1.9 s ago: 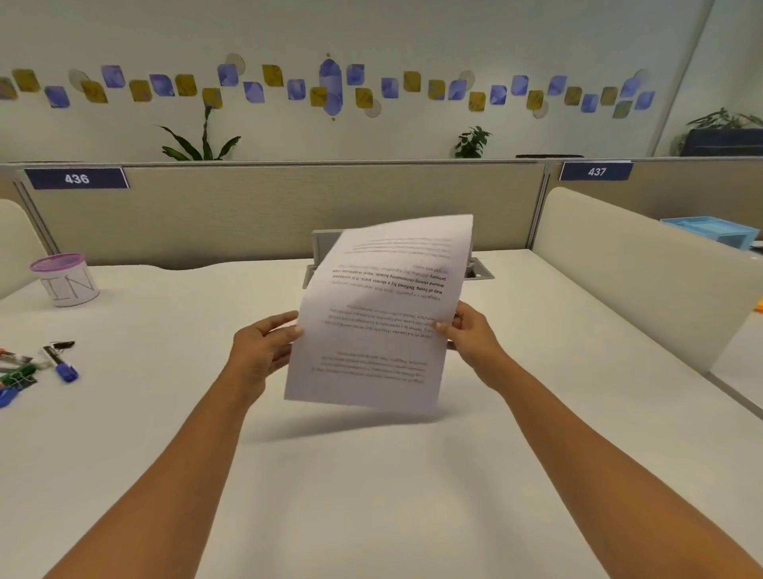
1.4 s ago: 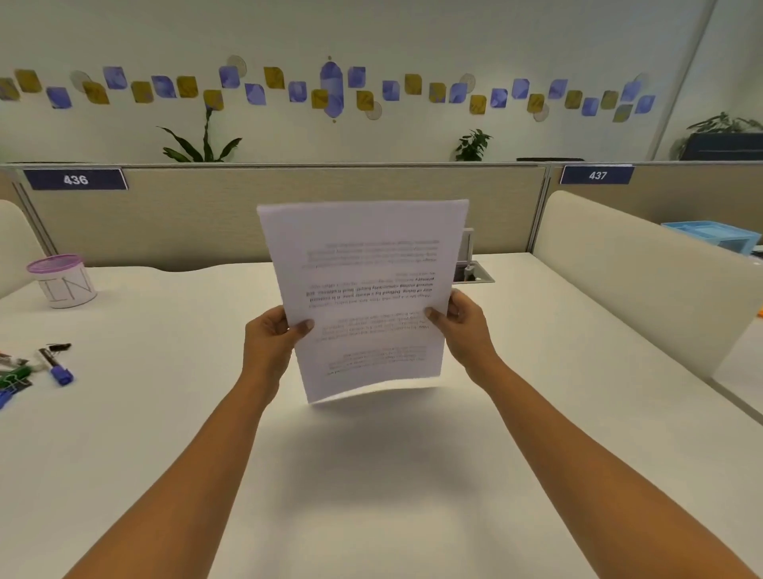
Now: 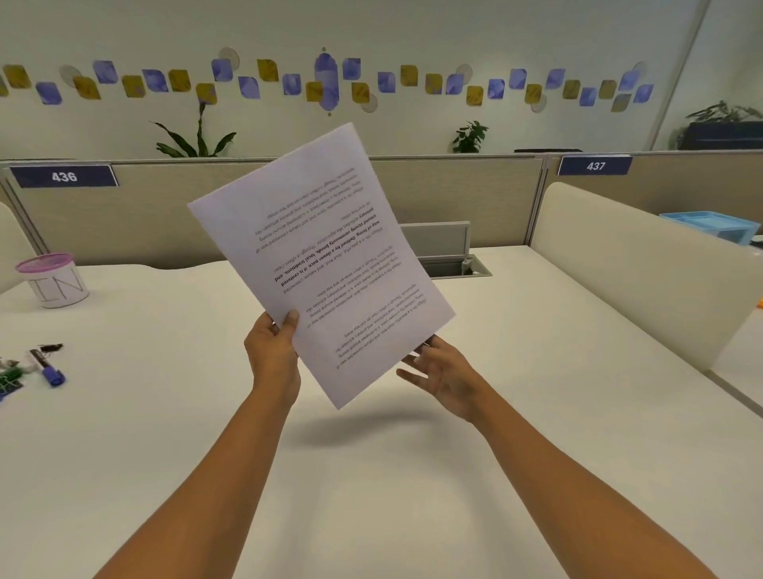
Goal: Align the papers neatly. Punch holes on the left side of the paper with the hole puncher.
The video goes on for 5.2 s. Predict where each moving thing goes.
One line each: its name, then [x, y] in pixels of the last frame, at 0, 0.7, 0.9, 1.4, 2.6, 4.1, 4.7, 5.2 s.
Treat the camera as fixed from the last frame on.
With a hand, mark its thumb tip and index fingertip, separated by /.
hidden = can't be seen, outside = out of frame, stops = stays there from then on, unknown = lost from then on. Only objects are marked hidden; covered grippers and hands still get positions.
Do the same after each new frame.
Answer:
stack of printed white papers: [331, 267] [369, 278] [372, 285] [361, 310] [359, 319] [433, 335] [429, 337] [424, 331]
gray metal hole puncher: hidden hidden hidden hidden hidden [351, 308] [350, 321] [327, 317]
left hand: [296, 311]/[297, 302] [272, 312]/[251, 295] [277, 325]/[263, 305] [286, 331]/[280, 314] [313, 341]/[305, 331] [337, 305]/[340, 300] [347, 313]/[346, 305] [337, 309]/[327, 305]
right hand: [410, 357]/[400, 334] [468, 309]/[462, 296] [469, 300]/[462, 295] [453, 320]/[449, 311] [407, 348]/[411, 369] [474, 351]/[472, 340] [473, 346]/[471, 339] [473, 339]/[471, 330]

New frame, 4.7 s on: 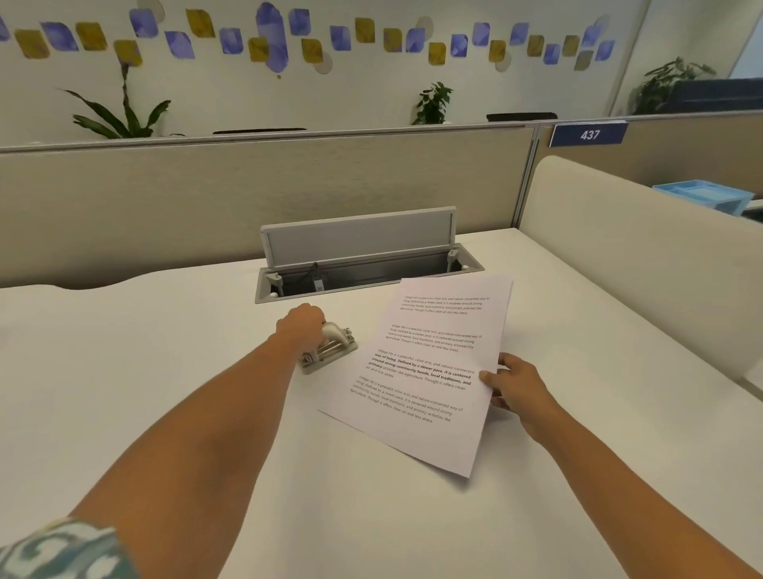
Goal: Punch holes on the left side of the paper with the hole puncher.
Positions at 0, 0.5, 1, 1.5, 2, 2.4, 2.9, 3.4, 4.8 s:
stack of printed white papers: [427, 364] [421, 360] [409, 356] [383, 354] [376, 363] [366, 371] [360, 380] [360, 371] [353, 416]
gray metal hole puncher: [325, 346] [296, 348] [266, 374] [249, 387] [249, 388] [251, 390] [247, 391] [255, 389] [272, 419]
left hand: [322, 338]/[319, 325] [308, 338]/[295, 331] [269, 354]/[252, 359] [239, 371]/[242, 368] [242, 374]/[243, 359] [245, 372]/[245, 351] [239, 369]/[241, 350] [250, 368]/[250, 351] [264, 399]/[254, 406]
right hand: [482, 376]/[478, 363] [482, 368]/[477, 353] [488, 349]/[468, 340] [465, 350]/[448, 340] [456, 348]/[440, 337] [447, 347]/[431, 337] [440, 349]/[425, 343] [438, 346]/[424, 341] [422, 398]/[404, 389]

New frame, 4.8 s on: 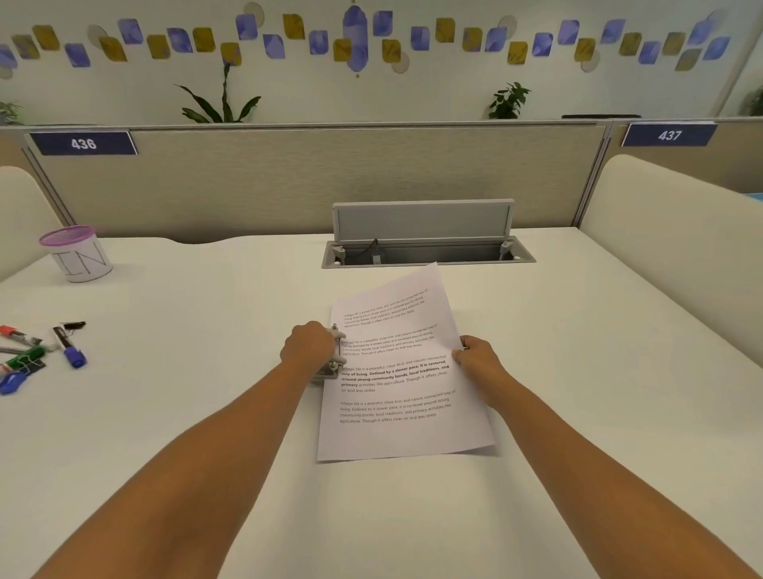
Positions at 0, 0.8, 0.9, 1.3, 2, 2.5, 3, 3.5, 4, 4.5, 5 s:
left hand: [325, 337]/[316, 343] [293, 333]/[302, 325] [295, 333]/[303, 326] [305, 335]/[313, 333] [354, 324]/[336, 305] [350, 326]/[336, 310] [341, 314]/[336, 304] stops
right hand: [458, 357]/[443, 349] [393, 344]/[401, 325] [378, 349]/[389, 325] [371, 354]/[383, 330] stops

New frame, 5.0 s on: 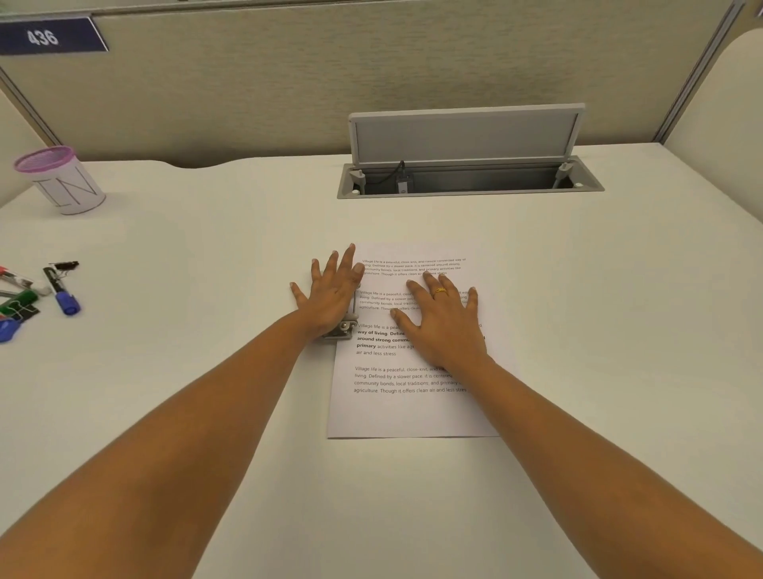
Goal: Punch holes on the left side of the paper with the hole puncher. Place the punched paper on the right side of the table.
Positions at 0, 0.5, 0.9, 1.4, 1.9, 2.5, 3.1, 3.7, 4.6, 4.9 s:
stack of printed white papers: [416, 328] [416, 328] [416, 328] [416, 328] [416, 328] [416, 328] [416, 328] [416, 326] [452, 226] [456, 215]
gray metal hole puncher: [341, 315] [339, 316] [340, 316] [340, 315] [336, 312] [282, 314] [271, 316] stops
left hand: [358, 266]/[351, 246] [370, 273]/[356, 246] [379, 273]/[362, 244] [362, 266]/[346, 243] [354, 280]/[330, 267] [288, 283]/[274, 276] [357, 298]/[338, 276] [365, 296]/[368, 297] [379, 237]/[384, 225] [384, 237]/[385, 228]
right hand: [395, 308]/[410, 277] [395, 307]/[409, 278] [395, 307]/[410, 277] [395, 307]/[410, 277] [395, 307]/[410, 277] [395, 308]/[410, 278] [396, 309]/[411, 278] [395, 307]/[410, 279] [541, 241]/[538, 240] [531, 246]/[533, 238]

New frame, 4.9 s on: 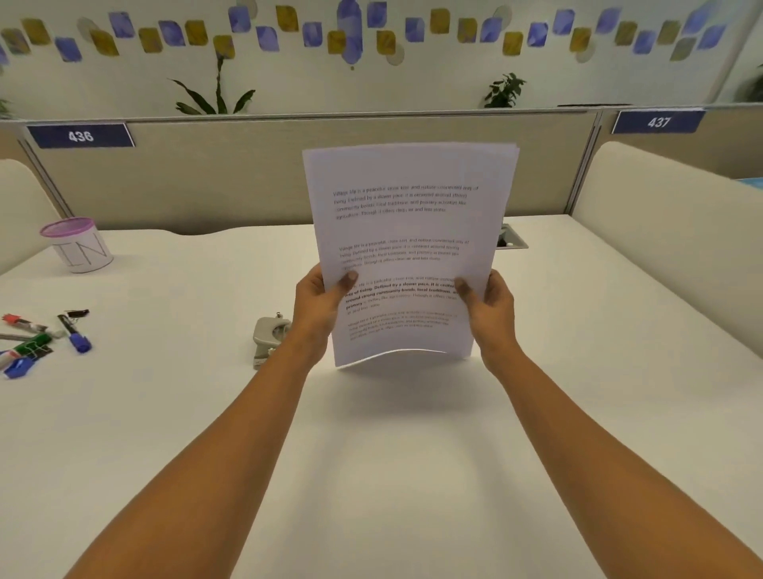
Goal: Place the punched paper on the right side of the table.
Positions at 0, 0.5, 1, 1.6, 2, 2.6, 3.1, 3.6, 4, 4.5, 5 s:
stack of printed white papers: [405, 254] [397, 252] [380, 240] [409, 282] [407, 284] [397, 272] [420, 250] [402, 255] [405, 257] [383, 257] [395, 296]
left hand: [357, 270]/[358, 264] [344, 268]/[353, 267] [343, 276]/[336, 259] [325, 300]/[316, 281] [327, 297]/[322, 285] [340, 303]/[335, 292] [331, 297]/[312, 278] [343, 289]/[340, 277] [351, 285]/[345, 269] [341, 289]/[339, 279] [337, 290]/[328, 275]
right hand: [459, 276]/[462, 272] [457, 309]/[471, 304] [459, 301]/[459, 291] [497, 281]/[499, 279] [494, 295]/[495, 291] [439, 321]/[442, 348] [469, 298]/[466, 282] [467, 270]/[465, 264] [465, 277]/[464, 268] [449, 327]/[463, 344] [462, 319]/[461, 317]

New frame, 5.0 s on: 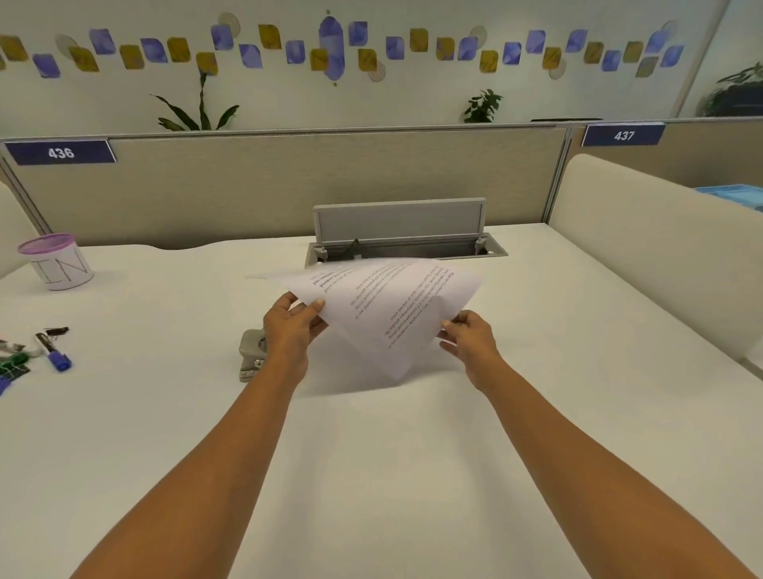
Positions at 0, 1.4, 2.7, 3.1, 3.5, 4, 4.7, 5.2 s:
stack of printed white papers: [379, 304] [398, 283] [370, 283] [385, 304] [396, 305] stops
left hand: [322, 300]/[313, 285] [304, 295]/[301, 286] [340, 326]/[330, 317] [353, 334]/[341, 328] [355, 350]/[343, 337] [360, 347]/[352, 337] [339, 329]/[334, 327] [253, 332]/[242, 338]
right hand: [445, 325]/[444, 323] [500, 267]/[491, 269] [410, 293]/[407, 321] [414, 334]/[414, 321] [449, 324]/[465, 312] [457, 314]/[466, 310] [428, 319]/[447, 307] [325, 356]/[323, 339]

